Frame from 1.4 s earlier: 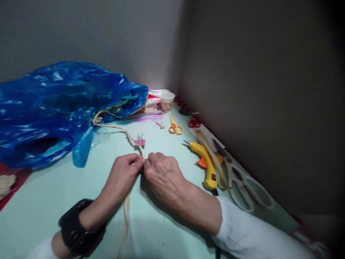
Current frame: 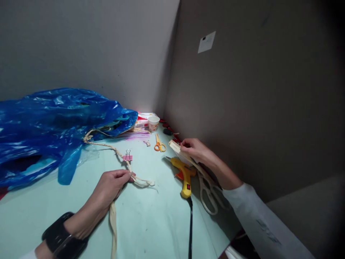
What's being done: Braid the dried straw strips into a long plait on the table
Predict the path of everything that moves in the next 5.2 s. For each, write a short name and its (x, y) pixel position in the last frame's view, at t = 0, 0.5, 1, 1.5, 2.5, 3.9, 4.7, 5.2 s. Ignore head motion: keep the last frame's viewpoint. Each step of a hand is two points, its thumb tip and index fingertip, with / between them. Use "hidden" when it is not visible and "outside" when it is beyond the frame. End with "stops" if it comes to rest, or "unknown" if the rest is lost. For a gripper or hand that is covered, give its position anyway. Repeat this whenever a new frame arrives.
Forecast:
narrow dried straw strip: (194, 164) (155, 201) (154, 208) (148, 216) (146, 219) (131, 229) (133, 213) (160, 203)
wide dried straw strip: (196, 166) (159, 203) (157, 211) (151, 220) (149, 223) (218, 169) (195, 172) (195, 172)
left hand: (136, 171)/(134, 179) (132, 174)/(127, 181) (133, 173)/(129, 182) (136, 174)/(131, 181) (132, 178)/(130, 182) (130, 178)/(125, 183) (131, 177)/(128, 181) (133, 174)/(132, 178)
right hand: (183, 150)/(181, 152) (139, 176)/(145, 183) (139, 174)/(144, 179) (138, 174)/(143, 179) (135, 174)/(136, 179) (194, 138)/(197, 140) (134, 165)/(133, 167) (139, 170)/(139, 173)

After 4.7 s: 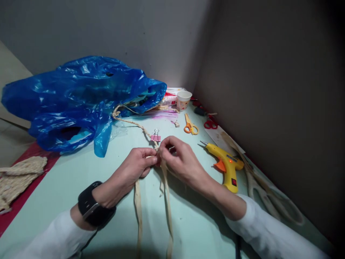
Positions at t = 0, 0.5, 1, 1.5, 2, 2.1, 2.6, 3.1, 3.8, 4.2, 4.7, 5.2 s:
narrow dried straw strip: (168, 201) (200, 197) (195, 197) (184, 190) (190, 189) (194, 189) (183, 196) (172, 203) (160, 203) (163, 206) (164, 206) (164, 197)
left hand: (161, 159)/(159, 163) (164, 156)/(163, 161) (164, 156)/(165, 158) (163, 155)/(165, 152) (164, 157)/(167, 157) (164, 158)/(166, 159) (161, 161)/(164, 166) (160, 157)/(163, 162) (161, 158)/(158, 149) (153, 162)/(158, 153) (148, 150)/(148, 158) (152, 151)/(151, 153)
right hand: (166, 147)/(165, 149) (170, 153)/(170, 156) (168, 155)/(170, 160) (165, 153)/(167, 162) (166, 156)/(165, 162) (168, 156)/(167, 162) (164, 166)/(162, 169) (167, 160)/(162, 163) (160, 158)/(158, 166) (161, 160)/(158, 167) (162, 160)/(161, 168) (163, 160)/(162, 166)

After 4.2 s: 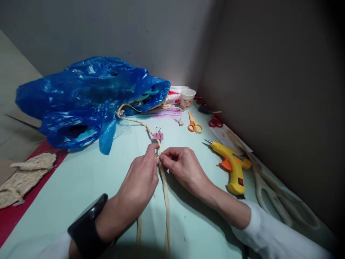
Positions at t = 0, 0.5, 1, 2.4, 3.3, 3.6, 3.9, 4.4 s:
narrow dried straw strip: (167, 203) (168, 203) (167, 195) (169, 198) (169, 201) (169, 202) (170, 202) (170, 205)
left hand: (157, 160)/(161, 151) (151, 147)/(151, 155) (155, 149)/(154, 150) (163, 156)/(161, 158) (159, 158)/(157, 158) (161, 158)/(160, 159) (159, 159)/(160, 161) (157, 159)/(158, 158)

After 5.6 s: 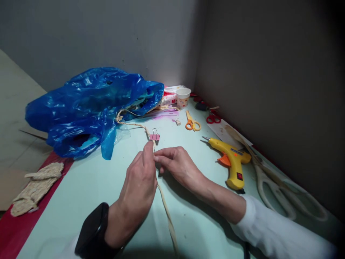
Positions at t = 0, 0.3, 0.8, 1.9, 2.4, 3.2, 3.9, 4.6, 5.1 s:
braided straw plait: (154, 152) (156, 151) (157, 151) (161, 151) (159, 151) (157, 154) (158, 155) (159, 156) (162, 152)
narrow dried straw strip: (165, 206) (164, 210) (165, 205) (198, 193) (213, 199) (196, 200) (185, 201) (184, 204) (196, 206)
left hand: (152, 162)/(156, 143) (153, 168)/(161, 143) (162, 158)/(160, 162) (169, 160)/(160, 165) (164, 160)/(163, 166) (163, 161)/(159, 169) unknown
right hand: (156, 158)/(151, 164) (157, 157)/(151, 157) (156, 160)/(156, 160) (169, 158)/(165, 153) (173, 160)/(174, 165) (165, 156)/(164, 155) (163, 161)/(161, 170) (163, 161)/(171, 173) (166, 158)/(163, 166)

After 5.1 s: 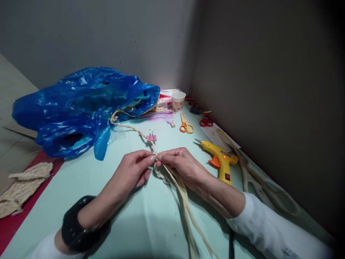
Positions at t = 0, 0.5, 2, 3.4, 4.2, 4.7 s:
narrow dried straw strip: (186, 205) (190, 208) (195, 204) (178, 205) (187, 200) hidden
left hand: (157, 157)/(158, 164) (161, 163)/(157, 166) (157, 168)/(154, 172) (160, 196)/(164, 188) (164, 167)/(162, 170) (160, 162)/(156, 170)
right hand: (159, 159)/(156, 166) (163, 163)/(157, 159) (159, 161)/(157, 167) (156, 164)/(153, 172) (161, 164)/(154, 172) (166, 164)/(166, 168)

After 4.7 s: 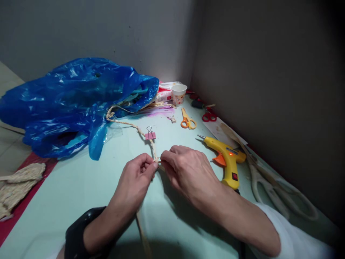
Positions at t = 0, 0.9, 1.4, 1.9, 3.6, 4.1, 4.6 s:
narrow dried straw strip: hidden hidden (147, 214) (143, 212) (137, 207) (140, 221) (143, 234)
wide dried straw strip: (250, 157) (250, 157) (250, 157) (250, 157) hidden (273, 219) (216, 210)
right hand: (166, 163)/(166, 168) (161, 183)/(158, 188) (151, 189)/(155, 183) (163, 165)/(165, 174) unknown

